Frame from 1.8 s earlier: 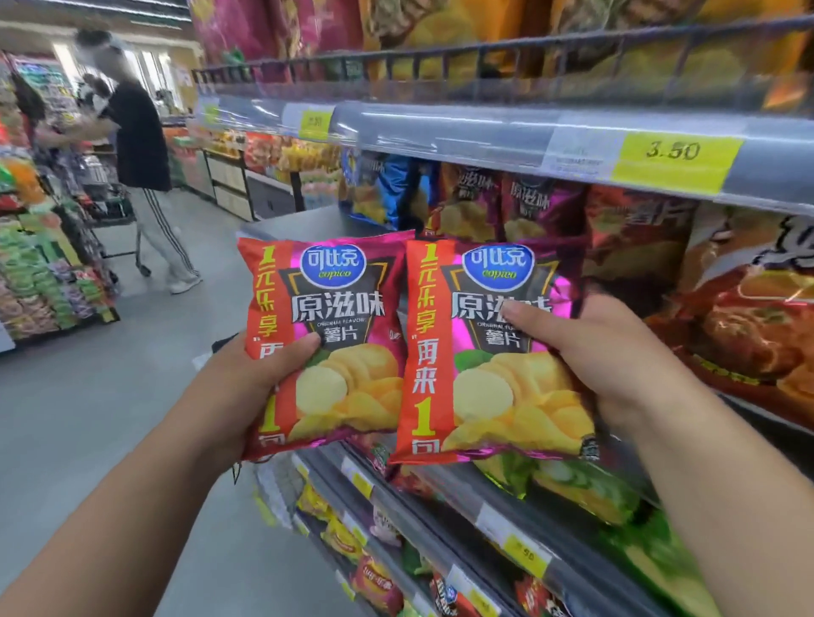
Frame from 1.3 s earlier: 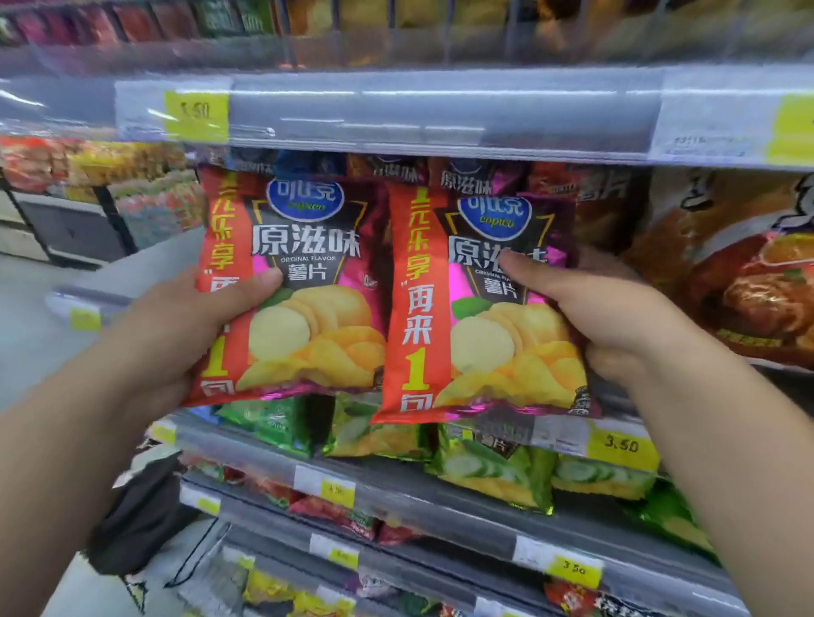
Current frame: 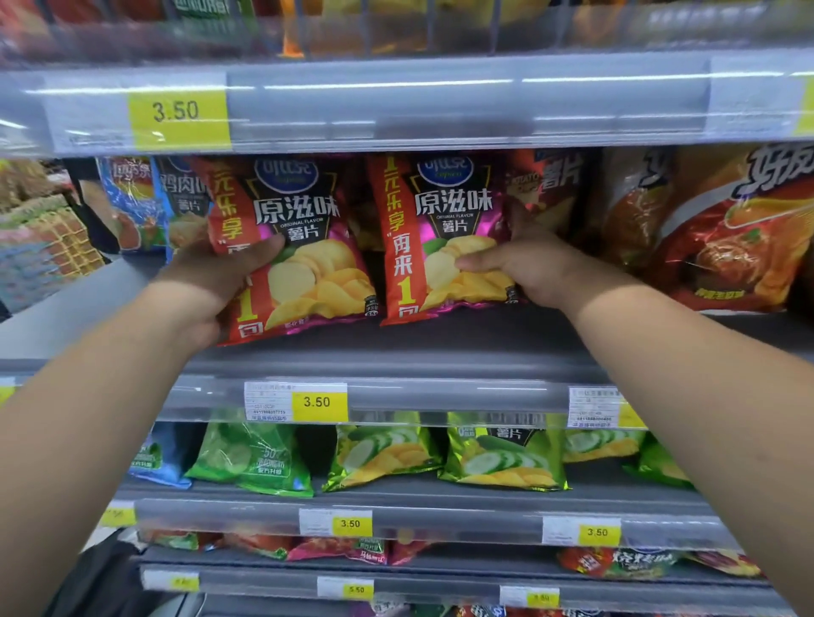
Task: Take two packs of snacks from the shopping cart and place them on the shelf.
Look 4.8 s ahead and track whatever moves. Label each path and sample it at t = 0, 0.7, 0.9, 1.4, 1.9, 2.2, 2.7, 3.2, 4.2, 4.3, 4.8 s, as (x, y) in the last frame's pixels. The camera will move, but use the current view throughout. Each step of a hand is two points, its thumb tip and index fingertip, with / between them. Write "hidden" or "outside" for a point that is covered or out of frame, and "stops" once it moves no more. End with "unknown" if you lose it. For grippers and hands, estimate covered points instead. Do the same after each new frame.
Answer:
pink Copico chip bag: (290, 248) (275, 251) (290, 243) (313, 224) (309, 220) (316, 225) (320, 224) (312, 216) hidden hidden hidden
pink Copico chip bag: (448, 235) (445, 216) (450, 215) (449, 216) (446, 215) (447, 221) (443, 226) (446, 213) hidden hidden hidden
left hand: (287, 232)/(274, 226) (266, 240)/(258, 235) (283, 237)/(276, 227) (308, 223)/(298, 211) (315, 225)/(278, 207) (342, 262)/(255, 196) (334, 249)/(247, 192) (442, 314)/(423, 242) unknown
right hand: (444, 269)/(486, 202) (445, 227)/(506, 184) (447, 236)/(504, 190) (453, 256)/(491, 213) (459, 261)/(491, 220) (450, 263)/(487, 220) (447, 260)/(491, 226) (506, 300)/(531, 248) unknown

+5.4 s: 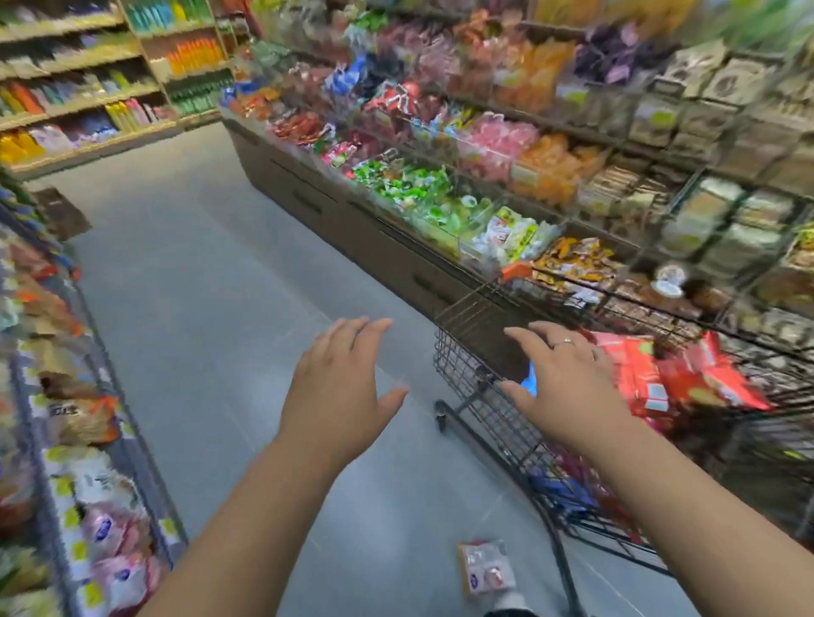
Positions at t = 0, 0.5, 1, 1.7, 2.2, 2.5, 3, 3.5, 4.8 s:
red Qinqin chip bag: hidden (619, 465) (619, 465) (614, 441) (627, 454) (622, 441) (574, 360) (547, 345) (616, 337)
red Qinqin chip bag: (632, 371) (632, 371) (632, 371) (632, 371) (632, 371) (632, 371) (632, 371) (623, 363) (711, 388)
left hand: (404, 380)/(383, 313) (572, 360)/(562, 307) (614, 368)/(617, 335) (582, 423)/(603, 412) (588, 433)/(625, 422) (590, 425)/(616, 414) (577, 369)/(571, 362) (552, 350)/(545, 346) (620, 332)/(611, 341)
right hand: (500, 375)/(507, 317) (642, 380)/(656, 343) (653, 413)/(675, 395) (603, 460)/(633, 445) (645, 438)/(642, 427) (665, 405)/(653, 395) (654, 389)/(656, 387) (585, 374)/(637, 347) (703, 377)/(691, 389)

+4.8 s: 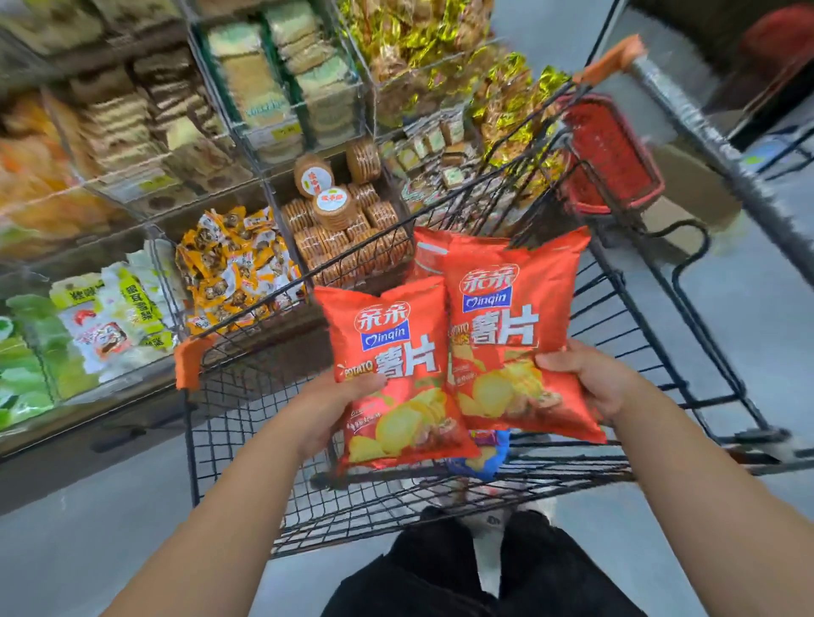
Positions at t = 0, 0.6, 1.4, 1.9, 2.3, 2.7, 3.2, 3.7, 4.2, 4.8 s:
red Qinqin chip bag: (394, 375) (537, 454) outside outside hidden hidden hidden hidden hidden hidden
red Qinqin chip bag: (519, 333) (706, 479) outside hidden hidden hidden hidden hidden hidden hidden
left hand: (398, 384)/(387, 367) (557, 500)/(511, 410) outside unknown
right hand: (539, 379)/(502, 344) (785, 563)/(669, 445) outside unknown

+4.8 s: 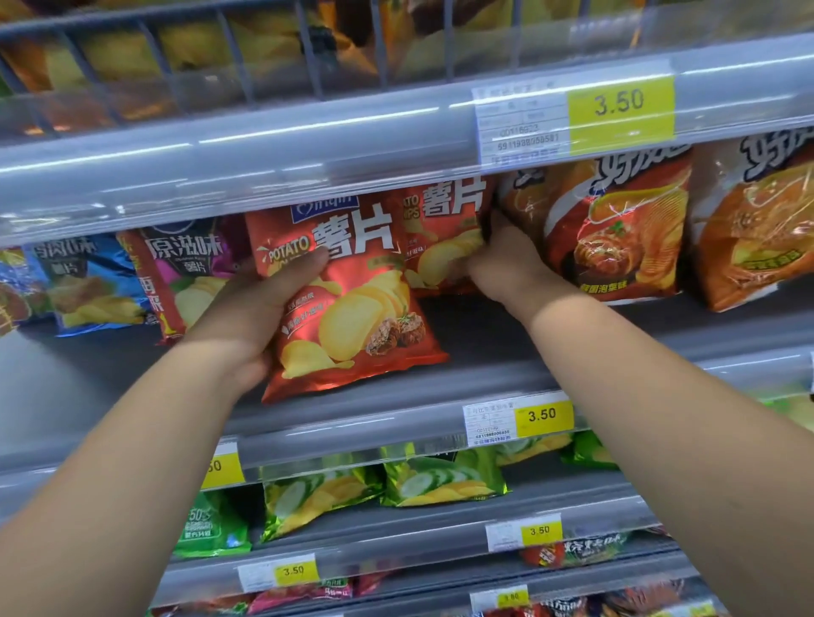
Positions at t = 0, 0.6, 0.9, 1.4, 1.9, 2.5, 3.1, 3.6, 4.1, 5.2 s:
red Qinqin chip bag: (341, 293) (435, 263) (447, 261) (461, 255) (459, 251) (459, 251) hidden hidden hidden hidden
left hand: (332, 256)/(329, 248) (452, 232)/(406, 220) (457, 253)/(398, 216) (478, 258)/(407, 202) (474, 340)/(421, 249) outside/(758, 533) outside unknown
right hand: (446, 262)/(470, 211) (449, 292)/(497, 191) (470, 293)/(517, 182) (488, 290)/(516, 187) (526, 332)/(548, 246) outside unknown

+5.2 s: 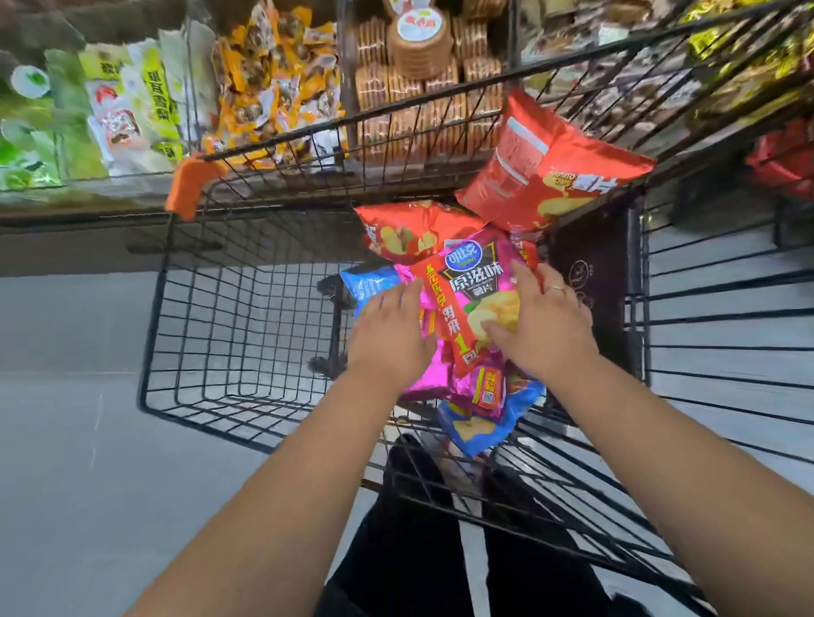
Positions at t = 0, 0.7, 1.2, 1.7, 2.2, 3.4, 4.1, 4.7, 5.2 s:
pink Copico chip bag: (473, 290) (461, 295) (427, 300) (366, 304) (349, 295) (358, 267) (363, 396) outside hidden
pink Copico chip bag: (460, 379) (460, 379) (460, 379) (460, 379) (430, 361) (501, 302) outside hidden hidden
left hand: (433, 325)/(413, 271) (440, 310)/(429, 294) (421, 289)/(414, 285) (365, 293)/(343, 279) (349, 288)/(327, 273) (358, 257)/(335, 217) (397, 408)/(365, 255) unknown
right hand: (484, 319)/(521, 258) (456, 314)/(501, 248) (439, 306)/(470, 250) (448, 406)/(450, 358) (449, 402)/(440, 325) (524, 320)/(520, 301) outside/(677, 508) unknown

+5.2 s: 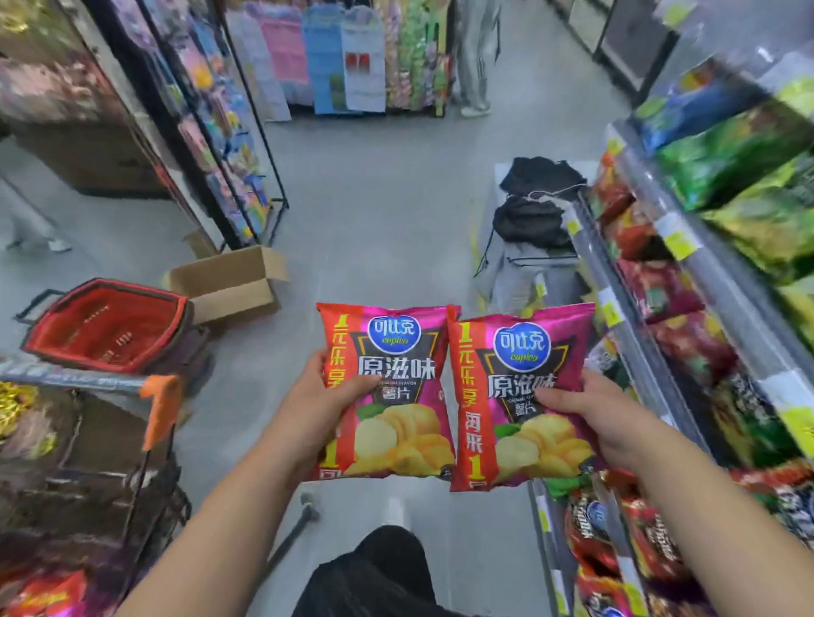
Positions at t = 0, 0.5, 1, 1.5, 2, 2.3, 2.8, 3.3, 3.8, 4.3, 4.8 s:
pink Copico chip bag: (388, 392) (463, 220) (580, 113) outside outside outside outside outside outside outside outside
pink Copico chip bag: (524, 397) (549, 135) (715, 5) outside outside outside outside outside outside outside outside
left hand: (386, 381)/(358, 350) (464, 197)/(466, 187) (580, 96)/(592, 93) outside outside outside outside outside outside outside outside
right hand: (547, 419)/(521, 373) (581, 231)/(584, 232) (718, 122)/(727, 140) outside outside outside outside outside outside outside outside

